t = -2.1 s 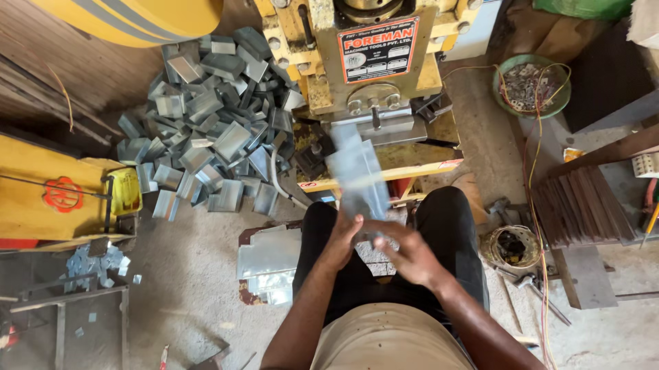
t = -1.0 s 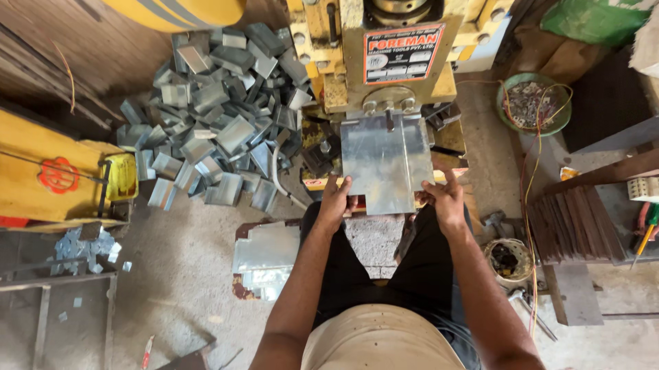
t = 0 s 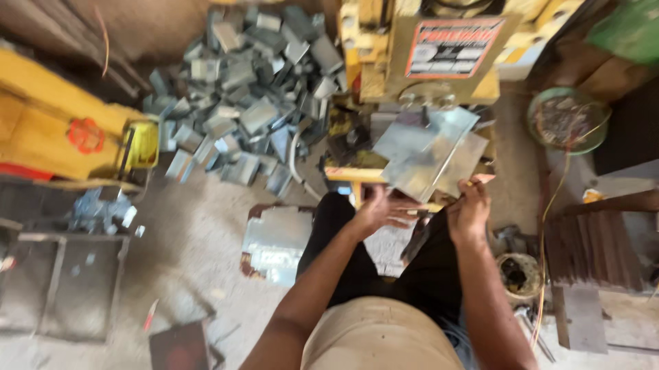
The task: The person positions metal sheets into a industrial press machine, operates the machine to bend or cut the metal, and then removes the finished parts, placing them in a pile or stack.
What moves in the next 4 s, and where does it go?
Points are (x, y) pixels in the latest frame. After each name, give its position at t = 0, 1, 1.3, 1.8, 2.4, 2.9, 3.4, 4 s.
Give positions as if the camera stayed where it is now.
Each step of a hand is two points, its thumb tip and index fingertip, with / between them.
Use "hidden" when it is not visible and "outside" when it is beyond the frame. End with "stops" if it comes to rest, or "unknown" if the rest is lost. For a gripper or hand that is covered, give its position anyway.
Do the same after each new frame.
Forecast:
notched galvanized metal sheet: (430, 152) (407, 161) (408, 161) (414, 149) (419, 153) (407, 149) (401, 142) (427, 194)
left hand: (373, 181)/(410, 194) (370, 182)/(366, 182) (366, 182)/(365, 179) (340, 168)/(354, 173) (377, 181)/(384, 182) (372, 172)/(367, 169) (391, 162)/(399, 168) (390, 184)/(401, 197)
right hand: (461, 184)/(462, 173) (452, 189)/(439, 194) (470, 183)/(441, 181) (487, 174)/(449, 176) (431, 182)/(429, 177) (416, 178)/(406, 183) (429, 181)/(411, 183) (474, 182)/(450, 164)

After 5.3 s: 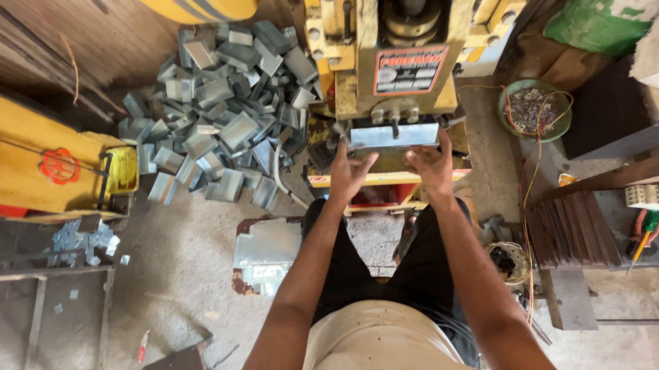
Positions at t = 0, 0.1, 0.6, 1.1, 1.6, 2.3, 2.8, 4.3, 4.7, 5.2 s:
notched galvanized metal sheet: (394, 139) (399, 133) (386, 188) (288, 230) (219, 100) (291, 198) stops
notched galvanized metal sheet: (267, 249) (267, 249) (267, 249) (267, 249) (267, 249) (267, 249) (256, 251) (389, 176) (389, 165) (392, 160)
left hand: (375, 156)/(348, 136) (374, 156)/(350, 133) (324, 209)/(334, 209) (276, 252)/(283, 257) (216, 166)/(230, 160) (247, 286)/(229, 290) (252, 265)/(232, 263) (367, 225)/(356, 206) (357, 192)/(356, 190) (351, 179)/(354, 177)
right hand: (411, 154)/(438, 132) (416, 149)/(430, 129) (417, 195)/(425, 184) (351, 232)/(345, 227) (402, 220)/(395, 218) (387, 219)/(381, 219) (390, 223)/(384, 221) (424, 205)/(421, 193) (424, 194)/(437, 172) (431, 188)/(446, 169)

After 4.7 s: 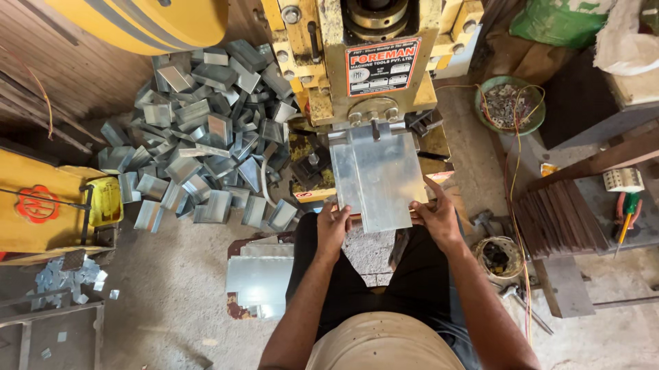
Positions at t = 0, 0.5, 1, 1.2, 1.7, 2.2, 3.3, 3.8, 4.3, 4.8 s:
notched galvanized metal sheet: (378, 178) (381, 173) (381, 172) (381, 161) (391, 171) (382, 179) (383, 173) (382, 164) (393, 170) (378, 165)
left hand: (348, 207)/(347, 206) (341, 195)/(345, 193) (319, 194)/(340, 196) (314, 192)/(338, 188) (351, 206)/(373, 190) (352, 206)/(347, 199) (320, 193)/(351, 195) (324, 188)/(345, 184) (364, 198)/(354, 190) (355, 196)/(346, 188)
right hand: (415, 204)/(424, 181) (420, 197)/(433, 177) (422, 200)/(442, 178) (458, 166)/(432, 167) (392, 244)/(383, 234) (411, 221)/(429, 181) (407, 206)/(454, 175) (420, 166)/(416, 166) (394, 206)/(378, 207) (392, 196)/(383, 200)

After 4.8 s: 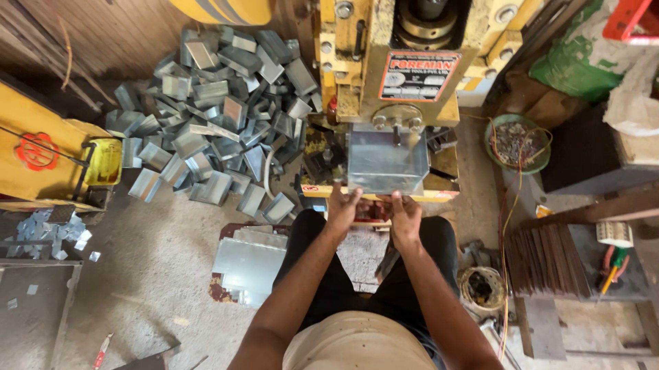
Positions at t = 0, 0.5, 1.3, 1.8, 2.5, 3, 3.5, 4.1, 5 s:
notched galvanized metal sheet: (386, 161) (387, 160) (396, 170) (387, 165) (388, 150) (390, 154) (343, 214) (189, 128) hidden
left hand: (360, 187)/(351, 178) (365, 204)/(366, 205) (391, 192)/(398, 209) (349, 193)/(342, 181) (356, 168)/(347, 161) (356, 183)/(342, 164) (311, 225)/(296, 214) (185, 191)/(203, 173) (231, 281)/(221, 288)
right hand: (396, 193)/(386, 196) (396, 189)/(388, 195) (445, 199)/(417, 196) (402, 193)/(426, 176) (402, 170)/(424, 148) (425, 174)/(420, 166) (373, 217)/(382, 198) (367, 240)/(361, 231) (374, 228)/(367, 224)

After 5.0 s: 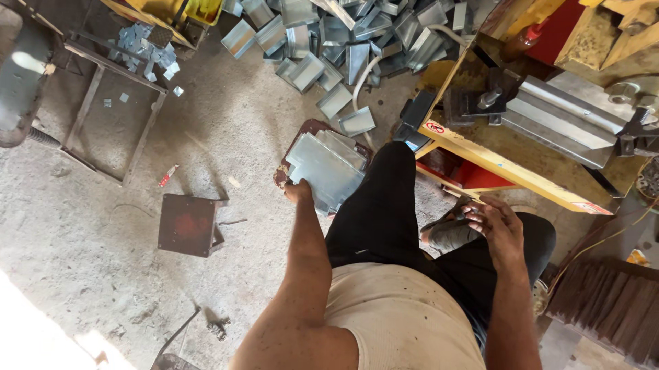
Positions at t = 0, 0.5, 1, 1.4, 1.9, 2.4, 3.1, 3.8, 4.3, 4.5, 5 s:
notched galvanized metal sheet: (322, 172) (322, 172) (316, 157) (317, 156) (318, 148) (307, 147) (304, 143) (297, 150) (295, 157) (313, 152) (583, 196)
left hand: (301, 177)/(288, 178) (310, 174)/(297, 164) (347, 179)/(361, 165) (354, 178)/(368, 171) (364, 171)/(372, 160) (324, 190)/(355, 178) (296, 162)/(274, 144) (319, 196)/(310, 161) (279, 155)/(273, 160) (313, 145)/(315, 139) (497, 198)/(494, 199)
right hand: (490, 207)/(482, 199) (499, 209)/(493, 202) (492, 205)/(485, 199) (483, 200)/(477, 194) (486, 196)/(481, 191) (485, 195)/(480, 190) (461, 187)/(456, 182) (464, 192)/(458, 187) (467, 190)/(461, 187) (470, 194)/(462, 189) (582, 229)/(565, 204)

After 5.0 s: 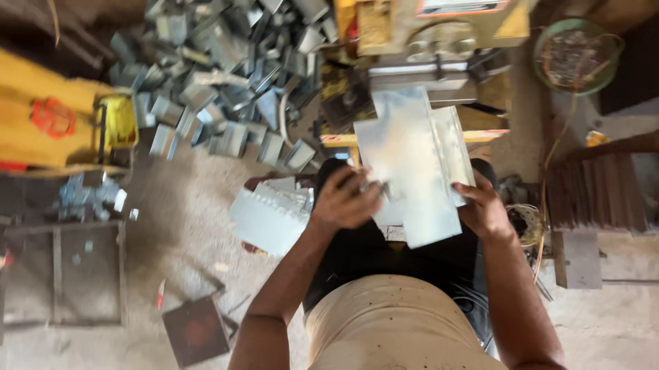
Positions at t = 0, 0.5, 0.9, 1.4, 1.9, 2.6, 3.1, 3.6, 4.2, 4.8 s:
notched galvanized metal sheet: (414, 168) (434, 143) (429, 129) (431, 130) (428, 114) (424, 121) (430, 121) (431, 123) (455, 118) (430, 113)
left hand: (377, 193)/(373, 196) (385, 165)/(384, 168) (385, 149)/(382, 146) (366, 138)/(387, 144) (367, 130)/(394, 129) (386, 133)/(391, 139) (378, 145)/(381, 144) (363, 140)/(388, 147) (398, 143)/(400, 141) (393, 146)/(384, 138)
right hand: (464, 183)/(448, 167) (474, 165)/(475, 149) (473, 146)/(477, 125) (504, 127)/(476, 127) (483, 113)/(475, 112) (495, 153)/(488, 145) (503, 144)/(472, 146) (512, 139)/(472, 139) (482, 135)/(476, 126) (440, 147)/(427, 152)

